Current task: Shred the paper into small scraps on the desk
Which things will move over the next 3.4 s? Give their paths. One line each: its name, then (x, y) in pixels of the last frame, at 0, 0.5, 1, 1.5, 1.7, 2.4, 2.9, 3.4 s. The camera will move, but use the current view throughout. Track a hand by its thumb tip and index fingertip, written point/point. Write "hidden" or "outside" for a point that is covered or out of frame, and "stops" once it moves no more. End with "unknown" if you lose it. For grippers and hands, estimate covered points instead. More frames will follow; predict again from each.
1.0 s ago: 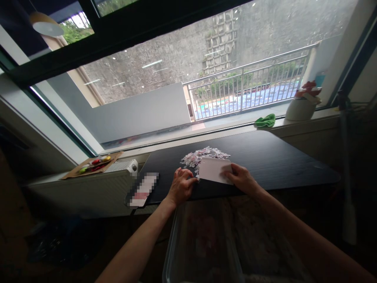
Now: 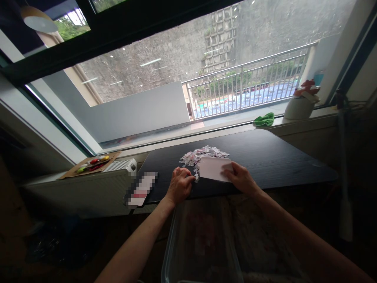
white plastic scraper: (215, 169) (208, 168) (212, 165) (218, 165) (216, 164) (228, 167) (213, 165) (208, 165)
pile of paper scraps: (203, 156) (201, 156) (197, 159) (195, 160) (195, 159) (199, 160) (196, 157) (196, 156)
right hand: (222, 171)/(223, 171) (218, 169)/(217, 168) (222, 167)/(221, 167) (227, 164)/(227, 166) (224, 164)/(224, 165) (238, 166)/(238, 166) (221, 165)/(222, 162) (216, 167)/(216, 163)

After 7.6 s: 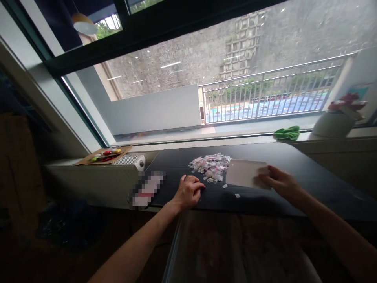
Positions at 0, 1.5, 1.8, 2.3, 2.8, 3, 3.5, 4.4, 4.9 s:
white plastic scraper: (247, 174) (255, 189) (264, 193) (258, 176) (231, 172) (232, 173) (224, 176) (226, 188) (235, 172)
left hand: (198, 190)/(205, 189) (231, 207)/(236, 207) (238, 220)/(246, 222) (196, 189)/(199, 190) (193, 191)/(197, 190) stops
right hand: (256, 175)/(256, 172) (266, 192)/(260, 188) (276, 195)/(271, 191) (268, 179)/(268, 175) (241, 174)/(242, 172) (244, 174)/(244, 173) (235, 175)/(235, 174) (235, 187)/(234, 184) (244, 174)/(245, 173)

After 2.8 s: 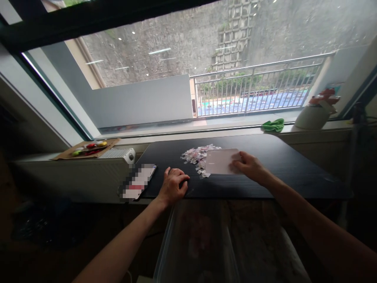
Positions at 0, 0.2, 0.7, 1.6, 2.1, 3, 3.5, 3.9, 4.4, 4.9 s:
white plastic scraper: (223, 162) (223, 163) (215, 166) (217, 177) (226, 162) (223, 163) (229, 163) (227, 165) (224, 168) (226, 168)
left hand: (185, 182)/(189, 181) (185, 182)/(189, 180) (185, 183)/(189, 181) (186, 183)/(189, 180) (186, 182)/(189, 181) (186, 183)/(190, 180) (185, 182)/(189, 180) (185, 182)/(189, 180) (187, 183)/(192, 181) (194, 192)/(201, 191)
right hand: (231, 163)/(233, 162) (234, 163)/(234, 162) (226, 165)/(226, 164) (226, 176)/(225, 173) (235, 163)/(235, 162) (233, 165)/(231, 162) (237, 165)/(236, 161) (239, 166)/(236, 162) (236, 168)/(234, 165) (237, 170)/(235, 168)

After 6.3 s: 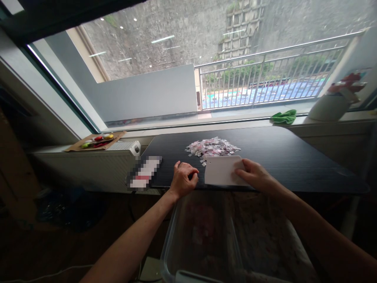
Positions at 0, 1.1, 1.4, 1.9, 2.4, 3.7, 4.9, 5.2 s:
white plastic scraper: (224, 171) (241, 156) (239, 157) (245, 157) (246, 155) (253, 159) (240, 158) (232, 156)
left hand: (195, 174)/(198, 176) (196, 174)/(199, 175) (195, 174)/(199, 175) (196, 175)/(199, 175) (196, 175)/(199, 175) (223, 181)/(228, 177) (223, 181)/(229, 177) (223, 184)/(231, 180)
right hand: (234, 171)/(235, 170) (251, 157)/(251, 156) (251, 157)/(249, 154) (256, 159)/(256, 158) (261, 156)/(262, 156) (270, 160)/(270, 160) (255, 159)/(250, 156) (248, 158)/(243, 154)

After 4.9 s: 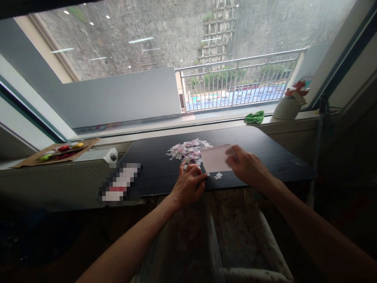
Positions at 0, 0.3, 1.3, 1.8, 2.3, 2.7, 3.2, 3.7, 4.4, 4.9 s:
white plastic scraper: (217, 158) (211, 157) (232, 166) (231, 172) (228, 159) (217, 164) (209, 175) (213, 166) (209, 172) (210, 175)
left hand: (203, 182)/(209, 177) (203, 185)/(211, 180) (204, 186)/(207, 180) (204, 186)/(207, 180) (202, 183)/(205, 181) (178, 171)/(182, 171) (175, 175)/(178, 173) stops
right hand: (230, 158)/(226, 155) (224, 157)/(220, 154) (242, 167)/(241, 163) (241, 171)/(238, 166) (237, 160)/(236, 156) (225, 166)/(225, 164) (218, 175)/(218, 174) (221, 167)/(221, 163) (222, 175)/(223, 173) (221, 175)/(221, 174)

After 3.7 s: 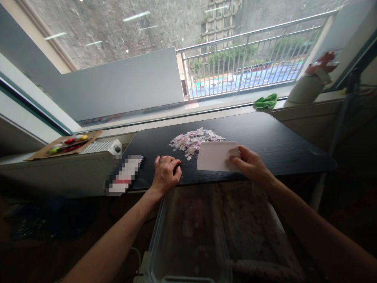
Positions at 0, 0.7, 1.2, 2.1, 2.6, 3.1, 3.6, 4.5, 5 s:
white plastic scraper: (219, 156) (214, 163) (215, 166) (228, 146) (226, 149) (240, 149) (245, 148) (240, 153) (243, 158)
left hand: (179, 166)/(181, 164) (178, 166)/(180, 162) (177, 167)/(180, 163) (177, 167)/(181, 165) (175, 165)/(178, 163) (194, 167)/(199, 163) (206, 168)/(210, 161) (248, 212)/(252, 194) (221, 188)/(223, 178)
right hand: (228, 158)/(227, 154) (228, 166)/(229, 164) (227, 166)/(227, 165) (235, 148)/(237, 148) (235, 150)/(237, 150) (247, 149)/(248, 149) (252, 149)/(254, 149) (248, 152)/(250, 151) (251, 158)/(254, 159)

